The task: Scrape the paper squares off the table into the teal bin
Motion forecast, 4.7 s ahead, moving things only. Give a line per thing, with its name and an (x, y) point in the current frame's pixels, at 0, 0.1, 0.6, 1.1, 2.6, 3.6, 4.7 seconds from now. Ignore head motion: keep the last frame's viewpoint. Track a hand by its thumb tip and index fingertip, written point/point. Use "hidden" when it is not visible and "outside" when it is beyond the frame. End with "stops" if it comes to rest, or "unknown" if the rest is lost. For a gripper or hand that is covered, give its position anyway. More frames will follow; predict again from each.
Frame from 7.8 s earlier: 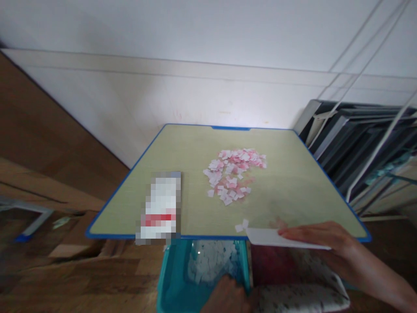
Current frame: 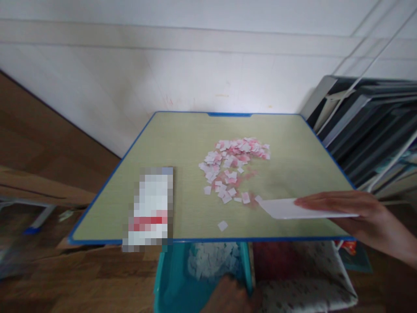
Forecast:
white plastic scraper card: (306, 209) (303, 206) (303, 204) (330, 221) hidden (340, 230) (225, 216)
white paper square: (223, 225) (223, 225) (223, 225) (223, 225) (223, 225) (223, 225) (198, 231)
white paper square: (259, 199) (258, 199) (258, 199) (273, 208) hidden (285, 219) hidden
right hand: (315, 218)/(299, 213) (318, 218)/(302, 211) (314, 211)/(298, 205) (340, 229)/(323, 220) unknown

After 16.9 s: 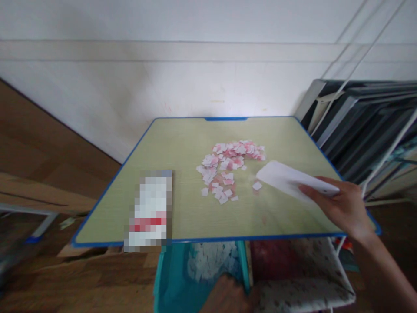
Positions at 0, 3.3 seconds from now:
white plastic scraper card: (295, 182) (297, 198)
right hand: (300, 187)/(297, 191) (300, 205)/(286, 200)

